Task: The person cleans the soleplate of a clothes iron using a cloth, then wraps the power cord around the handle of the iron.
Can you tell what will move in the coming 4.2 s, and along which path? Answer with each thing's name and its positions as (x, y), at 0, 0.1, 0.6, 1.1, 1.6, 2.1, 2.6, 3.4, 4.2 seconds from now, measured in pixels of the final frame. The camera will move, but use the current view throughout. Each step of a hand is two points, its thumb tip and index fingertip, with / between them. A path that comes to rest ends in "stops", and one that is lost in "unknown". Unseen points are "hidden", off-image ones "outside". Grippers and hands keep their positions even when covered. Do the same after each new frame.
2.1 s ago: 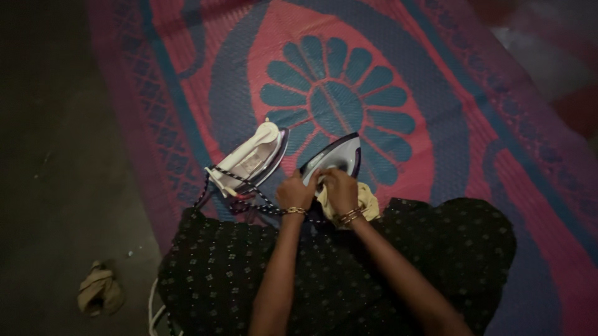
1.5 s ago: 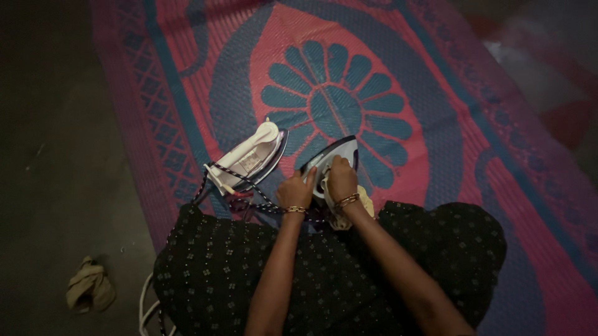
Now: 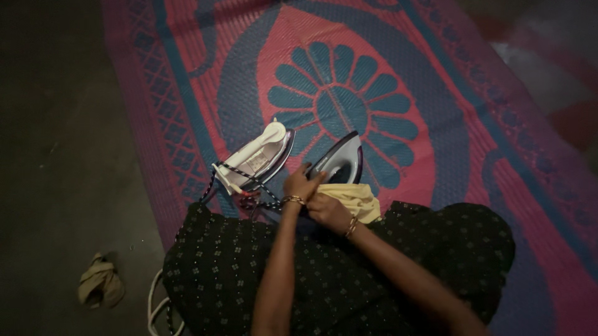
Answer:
black and grey clothes iron: (336, 165) (336, 163) (321, 158) (314, 163) (314, 165) (316, 166) (318, 168) stops
yellow and grey cloth: (352, 201) (355, 199) (354, 199) (359, 203) (359, 200) (359, 201) (360, 205) (372, 205) (368, 205)
left hand: (324, 173)/(308, 165) (323, 170)/(310, 164) (310, 165)/(298, 165) (306, 172)/(298, 171) (308, 164)/(296, 173) (326, 171)/(314, 187) (325, 173)/(312, 189) (328, 176)/(317, 190) (327, 174)/(316, 194)
right hand: (314, 216)/(314, 213) (320, 216)/(317, 213) (344, 198)/(338, 201) (339, 171)/(332, 165) (333, 196)/(339, 185) (324, 211)/(326, 196) (328, 207)/(333, 199) (333, 204)/(338, 188) (324, 211)/(328, 204)

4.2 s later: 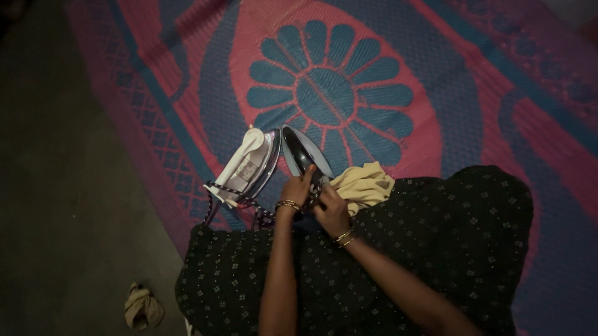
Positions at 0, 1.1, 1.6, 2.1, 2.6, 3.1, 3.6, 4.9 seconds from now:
black and grey clothes iron: (306, 161) (296, 155) (296, 153) (295, 153) (294, 155) (296, 154) (296, 157) (306, 158)
yellow and grey cloth: (362, 188) (353, 183) (335, 188) (346, 182) (342, 189) (340, 189) (337, 193) (361, 185)
left hand: (312, 166)/(309, 188) (311, 181)/(305, 166) (311, 181)/(305, 170) (310, 180)/(304, 168) (310, 180)/(306, 167) (314, 180)/(305, 167) (312, 179)/(303, 165) (311, 180)/(312, 186)
right hand: (317, 205)/(319, 197) (326, 170)/(310, 165) (328, 168)/(319, 161) (308, 181)/(303, 173) (324, 163)/(322, 166) (325, 176)/(314, 165) (336, 179)/(330, 174) (325, 194)/(319, 180)

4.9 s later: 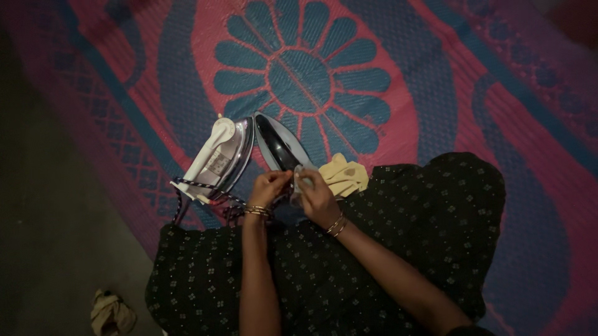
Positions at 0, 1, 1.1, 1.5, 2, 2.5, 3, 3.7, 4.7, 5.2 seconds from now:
black and grey clothes iron: (282, 151) (284, 153) (285, 152) (285, 159) (281, 172) (273, 160) (266, 158) (262, 159) (254, 169) (259, 162)
yellow and grey cloth: (340, 177) (342, 183) (344, 182) (333, 185) (330, 187) (317, 189) (317, 191) (310, 193) (324, 186) (327, 184)
left hand: (289, 174)/(290, 179) (289, 173)/(267, 151) (292, 177)/(266, 150) (280, 164)/(257, 142) (270, 161)/(258, 151) (250, 143)/(242, 134) (241, 138)/(234, 131) (235, 143)/(226, 137) (244, 148)/(222, 131) (257, 155)/(235, 137)
right hand: (304, 188)/(297, 174) (315, 191)/(306, 187) (316, 190)/(309, 187) (345, 163)/(346, 151) (296, 208)/(277, 197) (312, 157)/(309, 148) (264, 206)/(262, 200) (306, 153)/(304, 145) (280, 178)/(281, 163) (282, 165)/(288, 140)

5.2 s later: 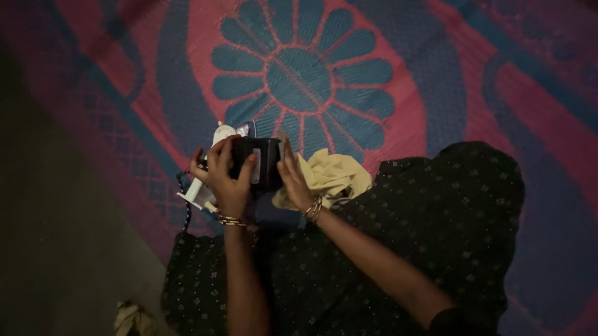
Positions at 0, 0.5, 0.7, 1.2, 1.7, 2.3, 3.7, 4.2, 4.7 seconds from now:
black and grey clothes iron: (256, 163) (259, 157) (246, 157) (262, 164) (257, 162) (258, 169) (277, 148) (265, 162) (276, 154)
yellow and grey cloth: (329, 178) (328, 176) (332, 174) (335, 174) (335, 175) (322, 175) (317, 164) (311, 163) (329, 171)
left hand: (254, 157)/(231, 140) (248, 153)/(229, 138) (252, 156)/(230, 139) (256, 158)/(238, 139) (236, 154)/(215, 143) (245, 160)/(223, 148) (249, 155)/(238, 149) (252, 156)/(237, 149) (247, 153)/(233, 148)
right hand: (281, 163)/(286, 137) (266, 197)/(270, 161) (259, 172)/(262, 140) (293, 152)/(287, 148) (294, 187)/(286, 168) (329, 155)/(328, 148) (281, 171)/(258, 162) (279, 140)/(260, 139) (324, 121)/(318, 115)

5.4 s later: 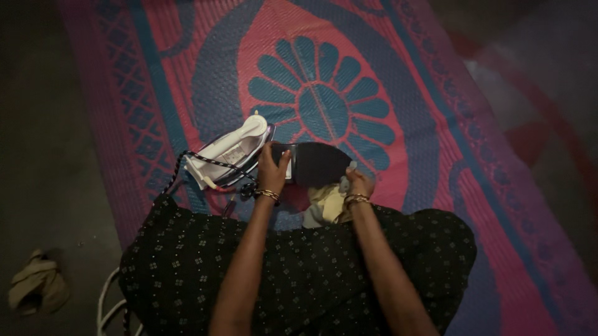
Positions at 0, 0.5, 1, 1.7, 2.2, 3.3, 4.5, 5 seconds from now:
black and grey clothes iron: (311, 164) (312, 162) (313, 164) (320, 166) (335, 173) (354, 156) stops
yellow and grey cloth: (330, 203) (298, 209) (292, 208) (326, 207) (328, 211) (316, 211) (317, 173) (326, 193)
black and white braided power cord: (240, 174) (240, 174) (240, 174) (240, 174) (240, 174) (253, 172) (253, 178) (268, 183)
left hand: (288, 151)/(276, 143) (288, 151)/(275, 143) (289, 151)/(276, 143) (290, 163)/(293, 138) (303, 171)/(306, 156) (311, 162)/(301, 150) (320, 191)/(307, 171) (333, 187)/(321, 178)
right hand: (347, 170)/(351, 168) (309, 184)/(307, 184) (297, 185)/(290, 184) (378, 179)/(375, 176) (366, 184)/(365, 184) (333, 205)/(339, 193) (335, 169)/(321, 163) (343, 186)/(339, 180)

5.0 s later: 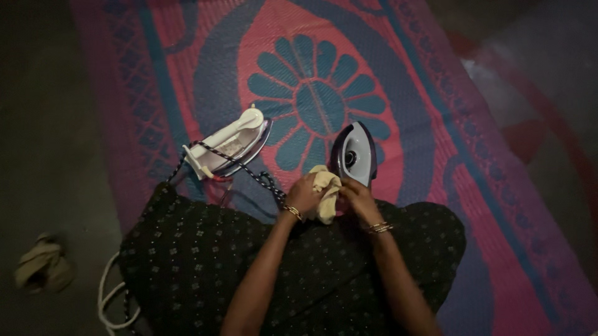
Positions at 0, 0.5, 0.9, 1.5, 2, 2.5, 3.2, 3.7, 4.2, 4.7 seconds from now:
black and grey clothes iron: (355, 157) (364, 158) (369, 157) (362, 169) stops
yellow and grey cloth: (324, 192) (305, 200) (263, 195) (295, 184) (285, 170) (274, 164) (286, 168) (292, 174) (289, 183) (293, 197)
black and white braided power cord: (266, 181) (252, 185) (280, 177) (261, 157) (251, 154) (248, 156) (249, 158) (268, 155) (277, 158) (281, 156)
left hand: (332, 187)/(320, 177) (315, 197)/(306, 185) (279, 197)/(269, 179) (300, 193)/(300, 173) (282, 181)/(287, 163) (272, 163)/(278, 159) (285, 186)/(293, 172) (288, 187)/(294, 164) (277, 186)/(270, 185) (298, 196)/(282, 192)
right hand: (341, 187)/(337, 180) (331, 180)/(331, 169) (333, 179)/(337, 167) (319, 181)/(315, 168) (321, 188)/(323, 170) (334, 178)/(330, 170) (297, 193)/(297, 183) (316, 178)/(312, 177) (327, 172)/(323, 176) (330, 170)/(326, 172)

